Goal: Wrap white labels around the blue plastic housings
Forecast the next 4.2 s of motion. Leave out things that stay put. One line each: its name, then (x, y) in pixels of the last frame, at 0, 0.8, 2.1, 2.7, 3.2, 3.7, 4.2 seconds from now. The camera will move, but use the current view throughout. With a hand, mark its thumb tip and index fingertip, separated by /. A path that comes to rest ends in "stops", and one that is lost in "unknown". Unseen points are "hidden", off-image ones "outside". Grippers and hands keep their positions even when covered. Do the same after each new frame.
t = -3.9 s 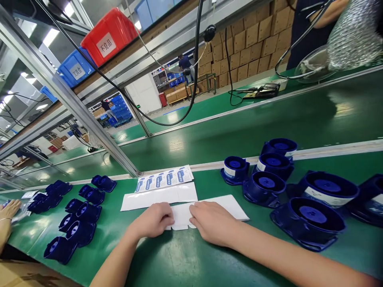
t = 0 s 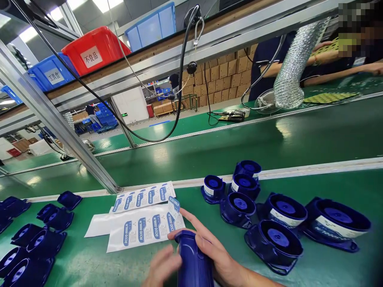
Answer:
blue plastic housing: (194, 259) (170, 261) (183, 285) (168, 260) (170, 259) stops
white and blue printed label: (174, 207) (170, 207) (198, 233) (191, 257) (192, 272) (198, 244) (191, 271)
left hand: outside/(181, 270) (172, 283)/(153, 247) outside/(179, 249) outside/(167, 236) outside/(168, 234) outside/(166, 233) outside/(168, 233)
right hand: (195, 234)/(179, 210) (184, 264)/(175, 211) (209, 231)/(209, 238) (199, 253)/(205, 261) (198, 263)/(204, 273) (205, 240)/(212, 251) (196, 263)/(204, 274)

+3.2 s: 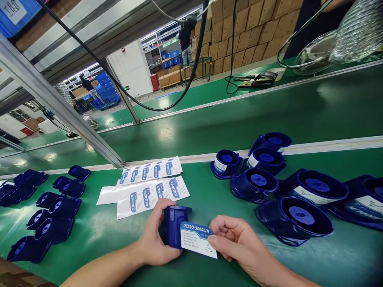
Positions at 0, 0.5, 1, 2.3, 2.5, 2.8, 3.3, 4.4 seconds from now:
white and blue printed label: (199, 239) (207, 217) (198, 239) (195, 240) stops
right hand: (206, 234)/(211, 240) (216, 214)/(221, 223) (204, 234)/(211, 240) (201, 234)/(209, 242) (199, 238)/(209, 242) (201, 234)/(209, 243) stops

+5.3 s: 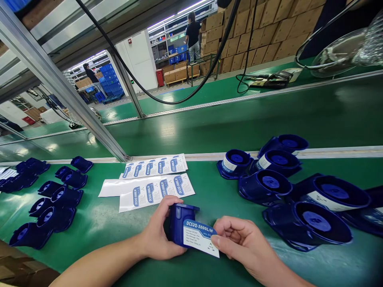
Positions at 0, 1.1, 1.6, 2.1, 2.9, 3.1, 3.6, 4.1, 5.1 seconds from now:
blue plastic housing: (182, 224) (182, 225) (182, 225) (182, 225) (193, 235) (195, 237) (196, 234) (201, 239) (187, 216)
white and blue printed label: (200, 238) (200, 237) (200, 237) (200, 236) (211, 249) (213, 250) (209, 241) (212, 248) (194, 218)
left hand: (186, 247)/(184, 204) (185, 248)/(184, 204) (185, 249)/(184, 205) (186, 248)/(184, 205) (192, 256)/(198, 221) (193, 254)/(201, 220) (199, 258)/(195, 213) (194, 250)/(199, 218) (195, 232)/(172, 196)
right hand: (208, 234)/(216, 242) (206, 233)/(219, 244) (205, 233)/(220, 244) (204, 233)/(218, 243) (201, 232)/(195, 207) (199, 232)/(194, 211) (199, 260)/(195, 210) (202, 238)/(199, 215) (191, 257)/(194, 201)

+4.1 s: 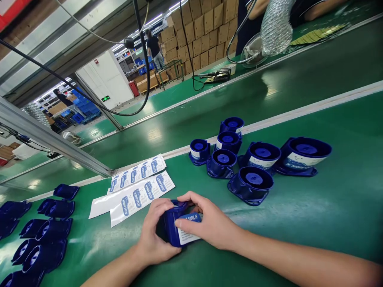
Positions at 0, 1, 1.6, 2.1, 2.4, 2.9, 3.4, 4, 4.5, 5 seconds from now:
blue plastic housing: (180, 224) (168, 208) (173, 211) (173, 213) (172, 215) (174, 227) (172, 233) (173, 234) (175, 234) (175, 237)
white and blue printed label: (189, 228) (175, 208) (180, 210) (176, 211) (176, 212) (178, 225) (178, 236) (179, 236) (180, 233) (180, 236)
left hand: (179, 236)/(173, 206) (177, 220)/(152, 195) (186, 233)/(156, 200) (174, 230)/(161, 197) (172, 228)/(165, 205) (175, 239)/(167, 218) (179, 245)/(163, 226) (179, 243)/(163, 232) (176, 249)/(173, 219) (182, 253)/(176, 221)
right hand: (179, 222)/(177, 204) (177, 243)/(174, 193) (178, 231)/(176, 191) (191, 220)/(179, 186) (184, 226)/(175, 193) (184, 243)/(176, 213) (182, 249)/(176, 221) (186, 253)/(180, 227) (185, 252)/(174, 220) (183, 257)/(177, 228)

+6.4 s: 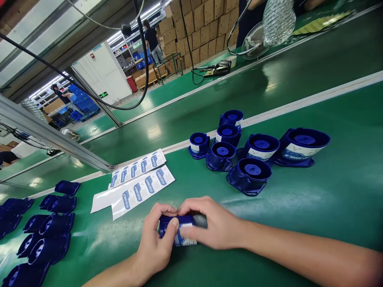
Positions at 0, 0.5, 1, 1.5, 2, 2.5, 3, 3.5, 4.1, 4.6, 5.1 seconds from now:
blue plastic housing: (178, 230) (174, 229) (180, 234) (177, 241) (189, 243) (192, 250) (179, 224) (173, 244) (169, 235) (172, 238) (167, 217)
white and blue printed label: (186, 236) (183, 229) (185, 238) (185, 236) (189, 244) (186, 245) (187, 214) (186, 231) (173, 230) (174, 231) (175, 213)
left hand: (176, 219)/(176, 215) (166, 216)/(170, 206) (169, 225)/(172, 207) (163, 234)/(166, 204) (170, 237)/(171, 205) (172, 240)/(169, 203) (160, 223)/(165, 188) (166, 236)/(171, 209) (171, 223)/(162, 192) (184, 236)/(160, 193) (176, 218)/(152, 192)
right hand: (181, 238)/(180, 224) (180, 250)/(182, 221) (174, 227)/(182, 225) (179, 251)/(175, 229) (174, 233)/(183, 231) (203, 255)/(180, 214) (191, 200)/(170, 200) (192, 230)/(170, 225) (178, 233)/(164, 211) (182, 233)/(166, 212) (182, 199)/(167, 205)

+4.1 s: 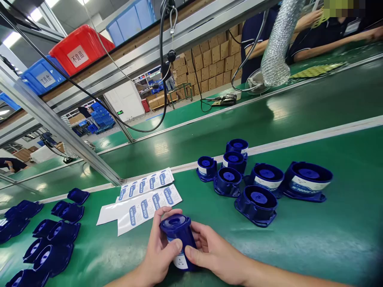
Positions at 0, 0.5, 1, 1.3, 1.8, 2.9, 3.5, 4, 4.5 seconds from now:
blue plastic housing: (180, 242) (182, 243) (177, 228) (173, 230) (179, 246) (195, 248) (185, 228) (201, 206) (201, 206)
white and blue printed label: (178, 254) (179, 255) (181, 236) (180, 235) (184, 246) (186, 251) (174, 221) (198, 212) (222, 203)
left hand: (178, 241)/(170, 210) (190, 257)/(168, 211) (182, 240)/(160, 208) (181, 242)/(161, 209) (186, 252)/(171, 218) (192, 263)/(174, 219) (171, 235)/(169, 203) (169, 229)/(171, 219) (130, 229)/(129, 216)
right hand: (185, 251)/(171, 230) (188, 252)/(173, 231) (189, 217)/(174, 223) (186, 225)/(170, 220) (182, 229)/(174, 226) (192, 238)/(182, 241) (187, 276)/(201, 252) (202, 214)/(188, 204) unknown

